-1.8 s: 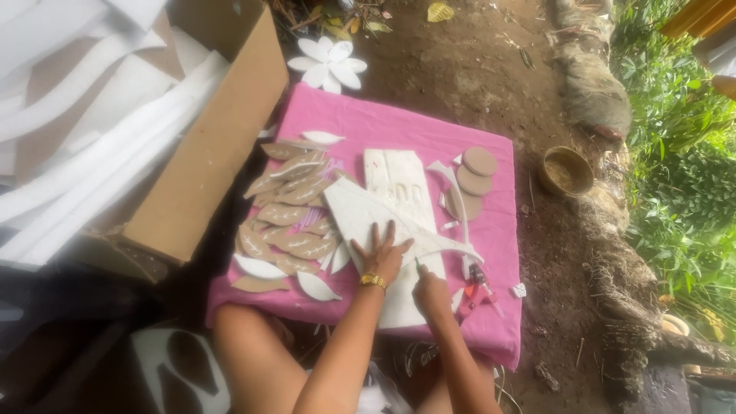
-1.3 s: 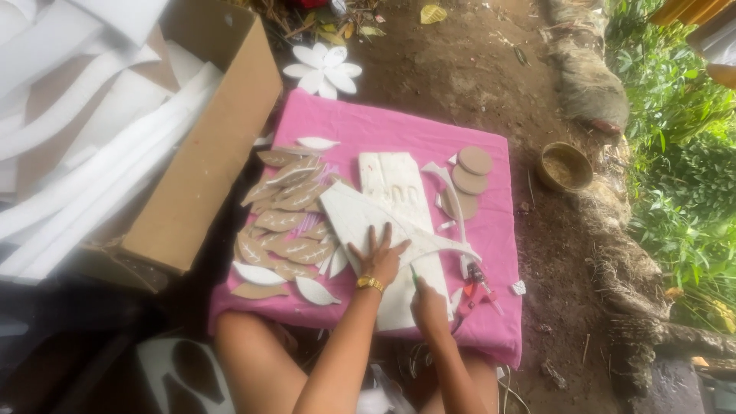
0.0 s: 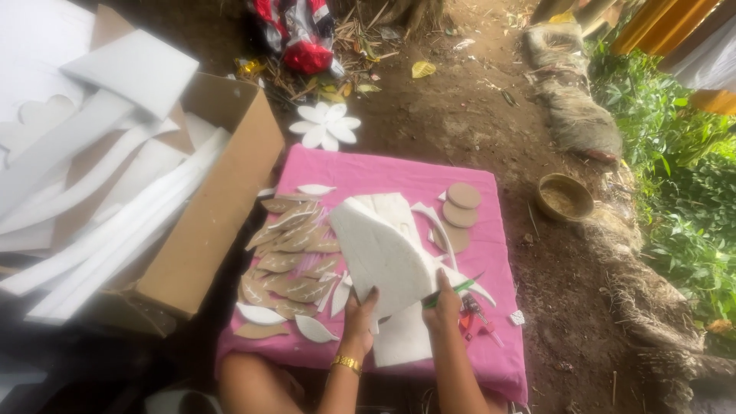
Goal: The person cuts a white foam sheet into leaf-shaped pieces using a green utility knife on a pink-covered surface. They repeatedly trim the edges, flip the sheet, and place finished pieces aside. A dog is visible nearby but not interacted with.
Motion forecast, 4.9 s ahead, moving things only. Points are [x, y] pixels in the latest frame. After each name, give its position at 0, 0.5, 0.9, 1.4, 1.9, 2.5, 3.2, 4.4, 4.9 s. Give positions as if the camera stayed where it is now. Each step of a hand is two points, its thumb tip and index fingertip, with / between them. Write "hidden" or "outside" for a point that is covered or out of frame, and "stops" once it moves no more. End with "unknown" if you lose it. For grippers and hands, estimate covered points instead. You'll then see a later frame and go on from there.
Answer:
green utility knife: [455, 289] [495, 291] [531, 303] [452, 305] [453, 264] [417, 281] [417, 275] [417, 280] [419, 285]
white foam piece, large petal shape: [381, 258] [378, 281] [357, 285] [382, 280] [406, 292] [408, 322] stops
curved white foam offcut: [443, 271] [468, 265] [501, 273] [479, 281] stops
left hand: [377, 285]/[367, 271] [362, 303]/[343, 288] [339, 306]/[326, 293] [391, 312]/[357, 314] [394, 275]/[374, 250] [405, 310]/[399, 281] stops
right hand: [439, 270]/[440, 272] [479, 272]/[474, 277] [524, 284]/[517, 291] [439, 297]/[438, 302] [436, 278]/[439, 275] [423, 298]/[415, 279] [426, 287]/[410, 273] [428, 296]/[415, 285] [428, 300]/[418, 290]

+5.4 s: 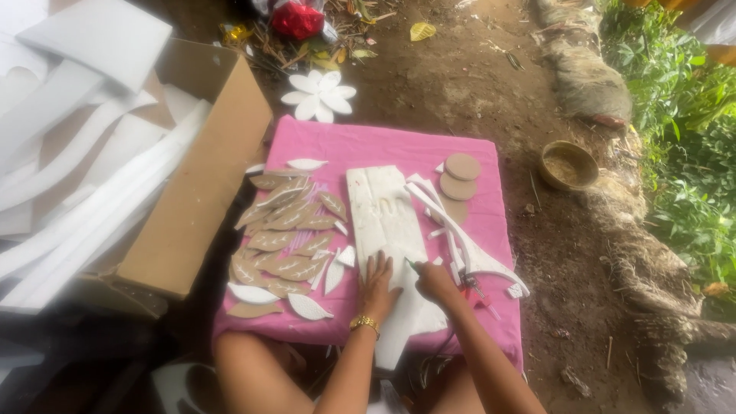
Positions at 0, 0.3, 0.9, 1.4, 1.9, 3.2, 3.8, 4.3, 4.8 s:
green utility knife: [413, 265] [413, 269] [414, 278] [414, 285] [414, 292] [423, 270] [404, 257] [402, 263] [403, 272]
white foam piece, large petal shape: [404, 301] [405, 302] [402, 301] [402, 301] [402, 302] [397, 268] [385, 254] stops
left hand: [401, 289]/[391, 258] [401, 288]/[390, 257] [401, 289]/[391, 258] [402, 288]/[391, 258] [402, 287]/[391, 257] [362, 263]/[348, 246] [391, 281]/[386, 255] stops
right hand: [420, 282]/[414, 273] [420, 286]/[414, 279] [420, 297]/[414, 290] [420, 308]/[414, 292] [417, 313]/[414, 299] [422, 286]/[416, 268] [407, 272]/[403, 263] [405, 277]/[401, 269] [406, 288]/[400, 280]

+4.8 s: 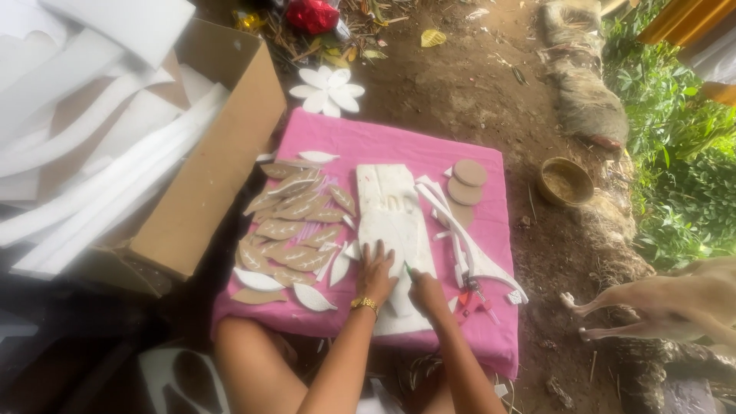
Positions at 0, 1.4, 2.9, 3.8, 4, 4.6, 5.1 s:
green utility knife: [409, 270] [410, 292] [409, 312] [413, 335] [432, 345] [419, 277] [426, 262]
angular white foam offcut: hidden hidden hidden hidden hidden [429, 257] [430, 224]
left hand: [396, 279]/[392, 252] [396, 279]/[393, 252] [387, 277]/[393, 249] [393, 281]/[393, 253] [396, 279]/[385, 248] [378, 272]/[355, 254] [394, 269]/[392, 263]
right hand: [411, 286]/[405, 278] [416, 306]/[409, 289] [420, 339]/[413, 310] [417, 363]/[414, 334] [446, 360]/[426, 337] [405, 287]/[404, 286] [419, 258]/[413, 260]

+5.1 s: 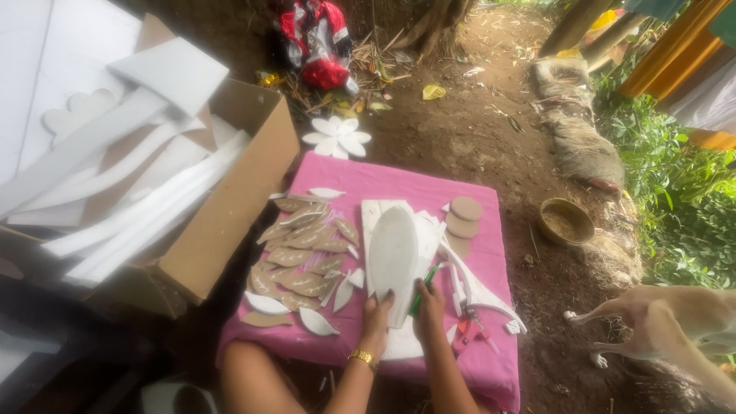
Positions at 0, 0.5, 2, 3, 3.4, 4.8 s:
green utility knife: [424, 285] [453, 284] [456, 244] [444, 286] [426, 293] [454, 232]
white foam piece, large petal shape: [393, 260] [394, 266] [376, 286] [386, 280] [384, 278] [396, 275]
curved white foam offcut: [477, 291] [477, 291] [476, 269] hidden hidden hidden
angular white foam offcut: [428, 250] [449, 256] [446, 235] hidden hidden hidden
bunch of thin white foam scraps: [454, 278] [454, 278] [454, 278] [443, 259] [416, 259] [448, 218]
left hand: [394, 289]/[393, 285] [391, 300]/[390, 295] [385, 317]/[370, 316] [396, 311]/[376, 308] [395, 307]/[371, 304] [417, 299]/[401, 282]
right hand: [418, 281]/[412, 283] [442, 283]/[440, 282] [458, 260]/[464, 263] [442, 301]/[445, 299] [427, 306]/[436, 304] [438, 249]/[448, 250]

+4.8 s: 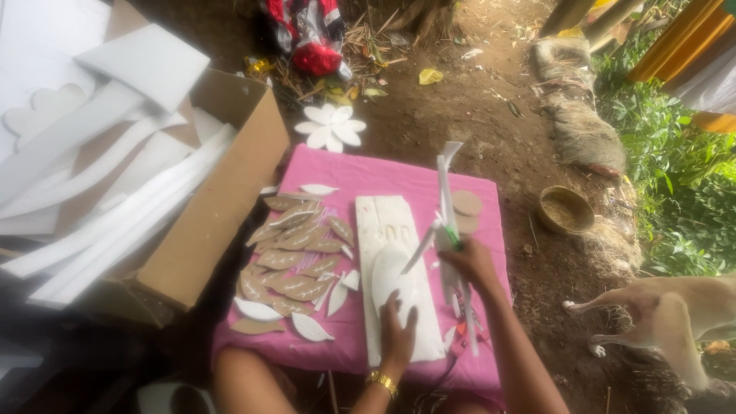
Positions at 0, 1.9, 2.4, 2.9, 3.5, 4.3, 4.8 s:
green utility knife: [452, 236] [399, 285] stops
long straight white foam strip: [60, 144] [60, 144] [60, 144] [60, 144] outside [19, 213] [19, 213]
left hand: [413, 308]/[396, 289] outside [6, 221]/outside [101, 233]/[100, 224] outside unknown
right hand: [435, 254]/[446, 254] [401, 300]/[401, 281] stops

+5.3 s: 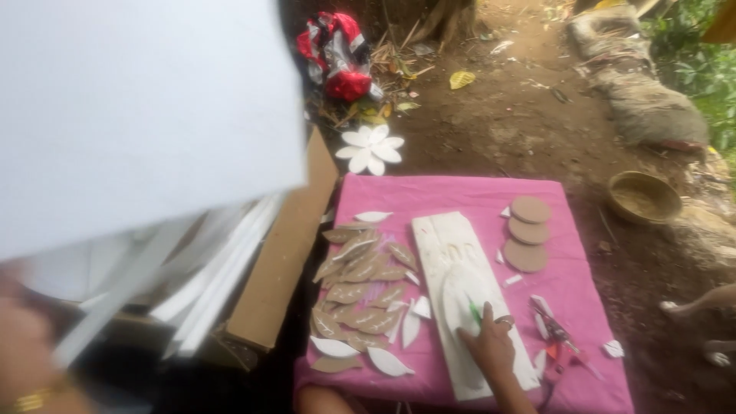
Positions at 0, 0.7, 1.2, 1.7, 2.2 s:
green utility knife: [475, 314] [647, 376] [500, 341] [474, 358] [516, 369]
white foam piece, large petal shape: [469, 305] [637, 337] [479, 304] [409, 308] [168, 222]
large rounded white foam sheet: [144, 115] [462, 244] [464, 297] [475, 295] [475, 295]
left hand: outside [369, 336]/[368, 337] [419, 371]/[418, 352] [407, 378]/[392, 359] [164, 268]/[130, 243]
right hand: [458, 330]/[488, 303] [599, 365]/[642, 369] [465, 353]/[505, 321] [459, 364]/[463, 348] [505, 379]/[499, 367]

